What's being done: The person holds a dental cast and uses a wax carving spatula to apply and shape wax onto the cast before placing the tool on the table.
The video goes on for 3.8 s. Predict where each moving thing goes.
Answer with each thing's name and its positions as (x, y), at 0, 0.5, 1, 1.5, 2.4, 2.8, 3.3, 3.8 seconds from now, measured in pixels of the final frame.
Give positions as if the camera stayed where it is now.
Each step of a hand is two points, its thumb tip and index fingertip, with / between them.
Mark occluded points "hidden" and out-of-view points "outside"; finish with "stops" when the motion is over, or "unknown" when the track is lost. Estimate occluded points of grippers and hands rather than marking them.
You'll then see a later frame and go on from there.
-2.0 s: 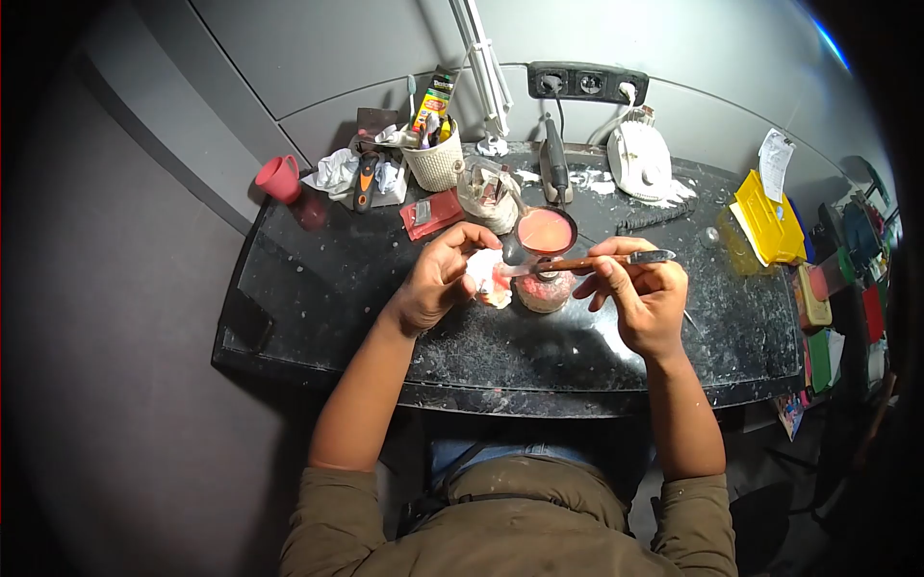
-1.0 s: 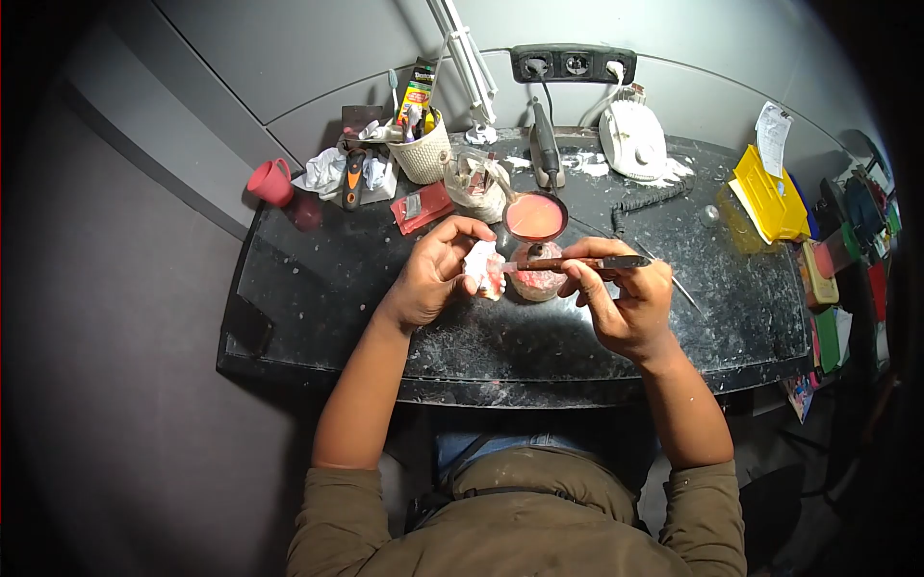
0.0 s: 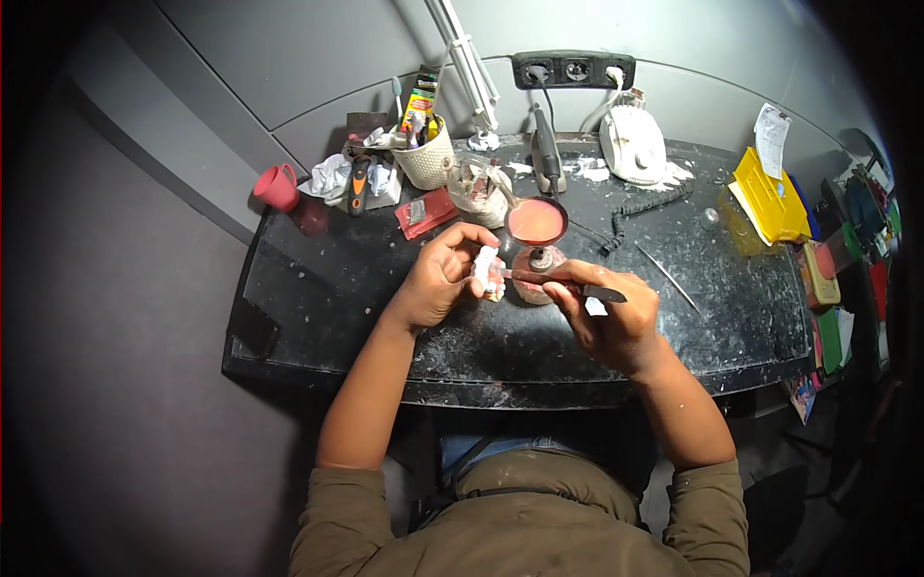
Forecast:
wooden-handled wax spatula: (560, 283) (613, 222) (609, 221) (614, 233) (575, 266) (576, 268) (578, 265) (582, 263)
left hand: (486, 287)/(495, 242) (472, 283)/(487, 234) (473, 298)/(483, 222) (494, 313)/(475, 224) unknown
right hand: (551, 289)/(558, 273) (637, 209)/(628, 215) (637, 205)/(627, 212) (637, 214)/(629, 222) (585, 269)/(581, 257) (586, 271)/(583, 259) (582, 271)/(582, 256) (592, 263)/(590, 257)

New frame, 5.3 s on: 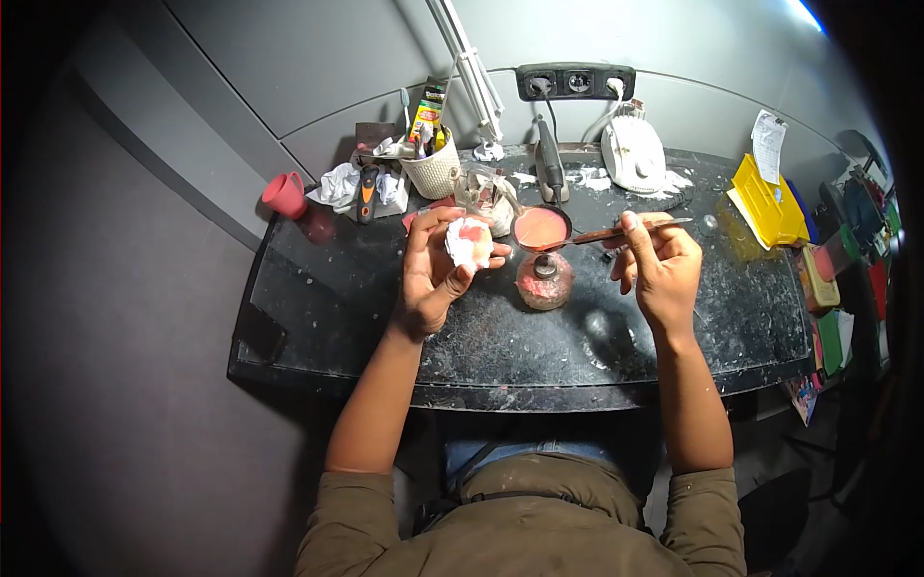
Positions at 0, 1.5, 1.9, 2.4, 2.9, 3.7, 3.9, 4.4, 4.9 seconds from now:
white dental cast with pink wax: (469, 242) (480, 252) (487, 256) (496, 261) (500, 263) (492, 258) stops
wooden-handled wax spatula: (612, 232) (617, 238) (605, 246) (588, 250) (585, 254) (586, 250) (588, 249) (584, 250) (582, 258)
left hand: (472, 267)/(462, 211) (486, 279)/(465, 224) (495, 290)/(472, 234) (503, 297)/(481, 238) (506, 299)/(489, 242) (498, 288)/(479, 232) (494, 287)/(476, 231) (495, 289)/(481, 231) (490, 281)/(476, 227)
right hand: (630, 216)/(624, 229) (638, 218)/(632, 230) (624, 233)/(616, 239) (602, 248)/(595, 249) (598, 251)/(592, 255) (604, 246)/(593, 246) (606, 242)/(595, 244) (603, 247)/(593, 244) (600, 255)/(589, 257)

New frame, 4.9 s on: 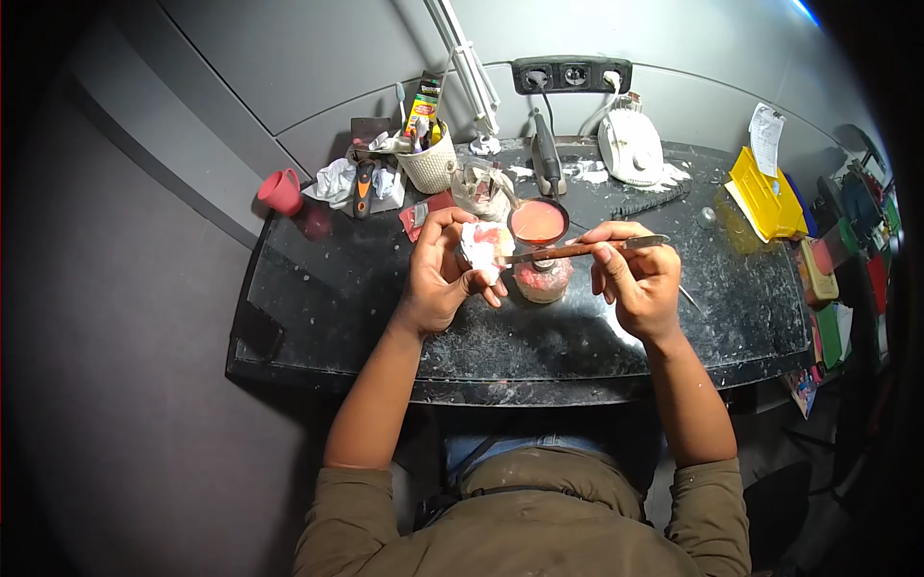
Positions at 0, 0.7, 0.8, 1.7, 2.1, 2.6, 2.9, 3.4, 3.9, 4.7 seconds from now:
wooden-handled wax spatula: (580, 250) (619, 236) (616, 235) (615, 231) (621, 231) (610, 226) (589, 246) (583, 256) stops
left hand: (488, 274)/(473, 220) (488, 268)/(467, 217) (491, 271)/(468, 217) (492, 276)/(471, 215) (491, 273)/(470, 213) (488, 268)/(472, 215) (486, 261)/(471, 216) (480, 249)/(469, 222) stops
right hand: (599, 247)/(588, 249) (633, 224)/(627, 227) (630, 221)/(627, 226) (629, 218)/(625, 223) (638, 218)/(631, 224) (630, 220)/(621, 222) (609, 242)/(604, 234) (591, 257)/(590, 247) stops

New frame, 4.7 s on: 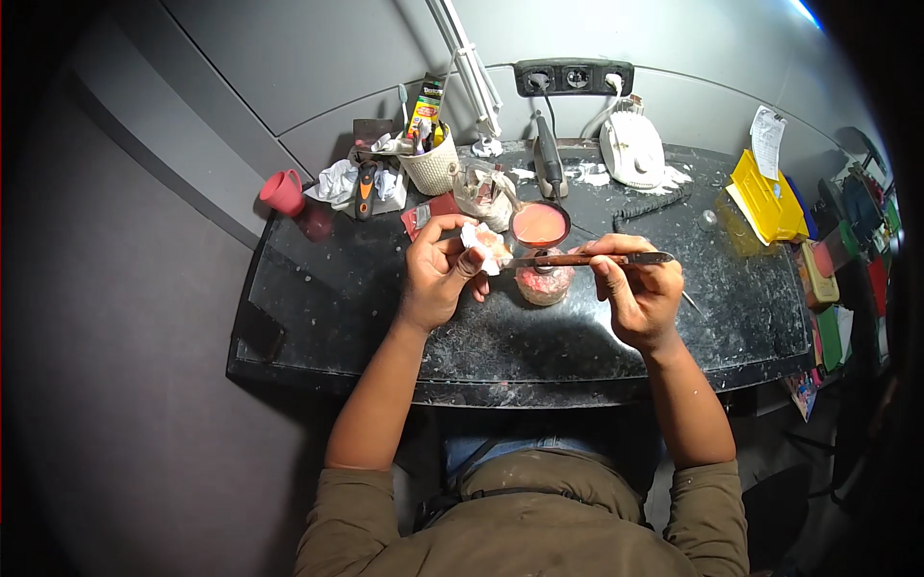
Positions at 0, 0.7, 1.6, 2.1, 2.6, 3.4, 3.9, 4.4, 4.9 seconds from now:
white dental cast with pink wax: (485, 247) (485, 245) (494, 258) (497, 259) (499, 260) (497, 259) (492, 256) stops
wooden-handled wax spatula: (586, 260) (628, 223) (589, 249) (587, 254) (588, 261) (591, 255) (593, 247) (631, 224) (628, 233)
left hand: (480, 252)/(474, 225) (480, 250)/(475, 222) (492, 286)/(480, 222) (498, 289)/(487, 227) (501, 290)/(494, 229) (489, 286)/(483, 222) (481, 284)/(476, 220) (482, 277)/(478, 219) (475, 272)/(476, 218)
right hand: (594, 261)/(592, 254) (645, 214)/(638, 219) (609, 238)/(603, 238) (602, 247)/(595, 253) (597, 257)/(591, 257) (606, 247)/(596, 254) (614, 235)/(605, 238) (644, 210)/(638, 218) (645, 211)/(638, 222)

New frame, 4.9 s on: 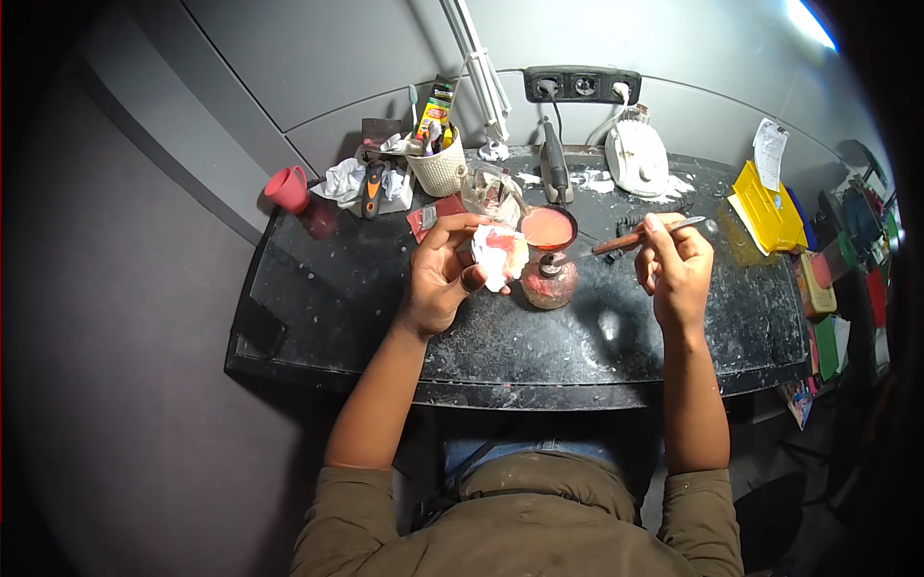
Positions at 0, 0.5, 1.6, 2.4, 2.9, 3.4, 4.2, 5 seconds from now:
wooden-handled wax spatula: (634, 239) (604, 244) (605, 250) (627, 237) (622, 238) (600, 249) (623, 236) (613, 248)
right hand: (651, 218)/(643, 229) (625, 241)/(615, 237) (625, 243)/(617, 239) (649, 233)/(640, 228) (644, 233)/(633, 228) (619, 246)/(611, 240) (639, 234)/(636, 228) (634, 246)/(630, 238)

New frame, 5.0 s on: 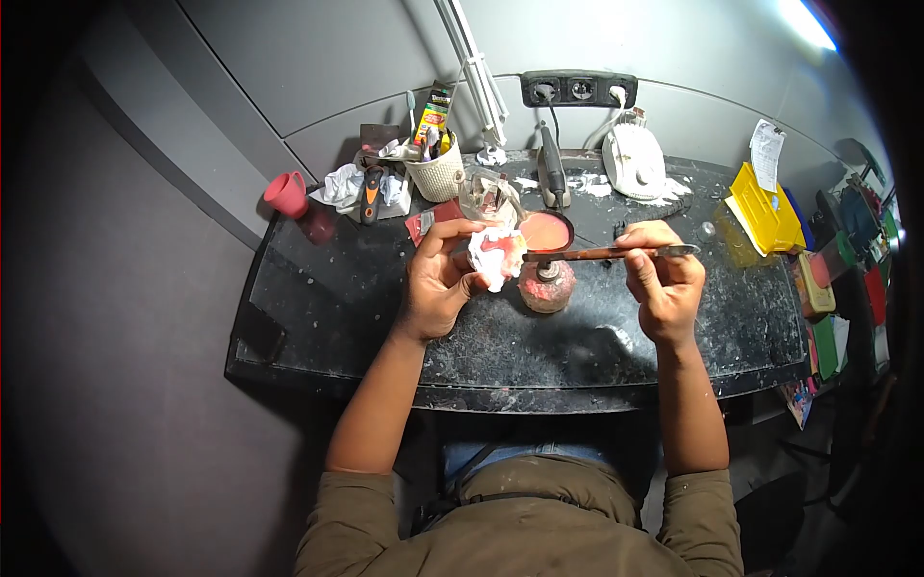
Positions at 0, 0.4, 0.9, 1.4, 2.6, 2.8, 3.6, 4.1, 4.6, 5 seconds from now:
wooden-handled wax spatula: (609, 252) (598, 260) (600, 256) (610, 247) (596, 254) (593, 257) (604, 252) (611, 248) (626, 231) (619, 233)
right hand: (630, 250)/(626, 242) (613, 261)/(612, 248) (614, 259)/(613, 246) (625, 246)/(622, 239) (610, 256)/(608, 245) (608, 257)/(604, 247) unknown

